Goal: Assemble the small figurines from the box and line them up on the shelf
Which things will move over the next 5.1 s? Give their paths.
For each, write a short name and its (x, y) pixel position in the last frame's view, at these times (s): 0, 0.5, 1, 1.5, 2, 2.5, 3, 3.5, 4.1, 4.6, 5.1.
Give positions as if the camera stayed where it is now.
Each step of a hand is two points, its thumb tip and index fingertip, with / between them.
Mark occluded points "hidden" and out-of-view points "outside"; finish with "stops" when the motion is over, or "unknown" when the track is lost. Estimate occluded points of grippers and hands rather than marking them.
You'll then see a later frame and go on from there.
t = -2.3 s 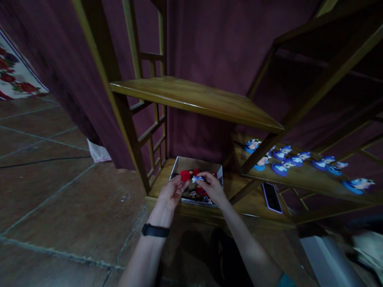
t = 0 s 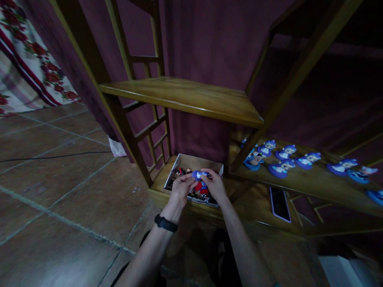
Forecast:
purple and white figurine: (202, 175) (199, 176) (199, 176) (196, 178) (195, 177) (196, 178) (193, 176) (194, 180) (193, 180) (193, 177) (197, 180)
round purple base: (196, 175) (193, 178) (193, 178) (192, 179) (191, 179) (193, 183) (191, 184) (191, 187) (192, 187) (192, 185) (195, 186)
left hand: (196, 179)/(195, 175) (192, 179)/(194, 175) (189, 174)/(196, 176) (189, 175)/(195, 176) unknown
right hand: (203, 176)/(200, 171) (201, 177)/(199, 171) (201, 178)/(197, 172) (199, 179)/(193, 173) (197, 179)/(192, 174) (197, 182)/(193, 170) (195, 182)/(192, 178) (194, 185)/(192, 181) (194, 185)/(192, 182) (195, 182)/(193, 176) (195, 185)/(195, 179)

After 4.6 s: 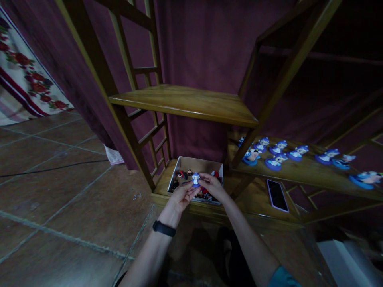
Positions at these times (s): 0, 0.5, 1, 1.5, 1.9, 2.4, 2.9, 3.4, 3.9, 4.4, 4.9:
purple and white figurine: (196, 178) (200, 180) (197, 179) (208, 194) (228, 211) (260, 222) (374, 190) (331, 165) (313, 162) (356, 168) (355, 167)
round purple base: (196, 185) (199, 186) (197, 186) (207, 202) (223, 219) (251, 227) (342, 188) (313, 168) (299, 166) (339, 172) (341, 173)
left hand: (194, 183)/(195, 183) (195, 184)/(196, 184) (193, 186)/(195, 182) (205, 200)/(204, 193) (227, 221)/(222, 211) (253, 228)/(244, 211) (230, 214)/(227, 206) (220, 211)/(218, 203) (216, 207)/(216, 201) stops
right hand: (199, 182)/(196, 176) (199, 184)/(198, 179) (201, 184)/(199, 176) (212, 204)/(210, 193) (229, 222)/(225, 209) (263, 231)/(257, 219) (350, 191)/(345, 182) (318, 169)/(318, 165) (303, 166)/(302, 164) (342, 171)/(338, 168) (348, 175)/(344, 162)

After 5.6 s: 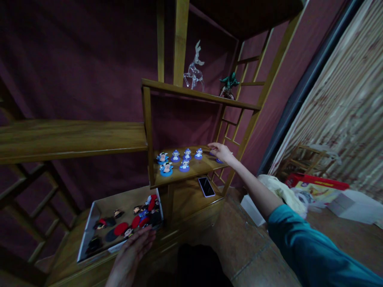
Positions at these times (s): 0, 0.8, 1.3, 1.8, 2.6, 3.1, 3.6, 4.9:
left hand: (148, 236)/(150, 228) (145, 233)/(147, 227) (148, 232)/(148, 226) (147, 232)/(149, 226) (148, 232)/(148, 225) (148, 231)/(149, 225) (110, 237)/(110, 230) (86, 242)/(85, 235)
right hand: (211, 153)/(208, 146) (204, 154)/(202, 148) (206, 153)/(205, 150) (205, 153)/(204, 150) (214, 147)/(211, 145) (206, 152)/(202, 149) (185, 185)/(179, 182) (141, 205)/(136, 207)

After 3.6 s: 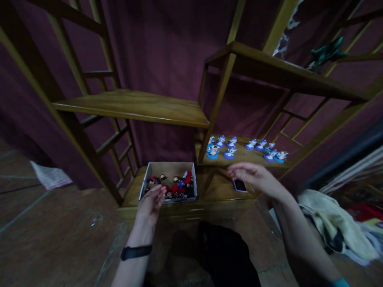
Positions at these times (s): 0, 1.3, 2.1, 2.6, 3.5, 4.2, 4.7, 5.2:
round red base: (165, 189) (165, 189) (165, 189) (171, 189) (165, 181) stops
purple and white figurine: hidden (179, 174) (185, 170) (181, 172) (171, 177) stops
left hand: (161, 192)/(161, 186) (147, 188)/(146, 183) unknown
right hand: (235, 171)/(227, 167) (182, 176)/(178, 175) (188, 168)/(188, 168) (183, 170)/(183, 169) (172, 175)/(171, 173) (171, 178)/(169, 173) stops

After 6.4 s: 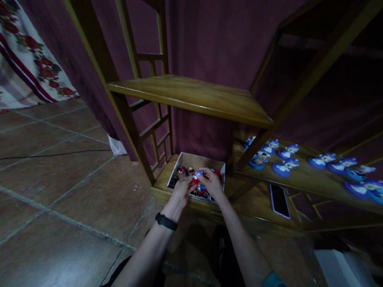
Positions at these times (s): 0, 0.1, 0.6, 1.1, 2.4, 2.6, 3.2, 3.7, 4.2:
round red base: (195, 180) (195, 180) (195, 184) (194, 179) (193, 171) (194, 171) (193, 173) (194, 178) (197, 183)
left hand: (193, 176)/(195, 177) (193, 176)/(194, 177) (193, 180)/(192, 180) (191, 176)/(192, 176) (196, 175)/(191, 168) (196, 176)/(194, 171) (195, 177)/(193, 173) (191, 178)/(190, 173) (196, 184)/(195, 177)

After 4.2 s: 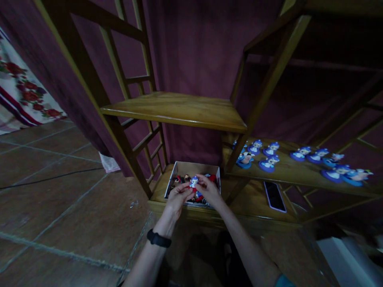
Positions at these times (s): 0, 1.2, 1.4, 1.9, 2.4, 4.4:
round red base: (194, 189) (293, 148) (286, 152) (282, 154) stops
purple and white figurine: (194, 182) (301, 141) (291, 145) (288, 147) hidden (289, 149)
right hand: (196, 186)/(195, 176) (300, 146)/(299, 139) (290, 150)/(288, 143) (289, 150)/(287, 141) (275, 149)/(267, 143) (345, 149)/(325, 142)

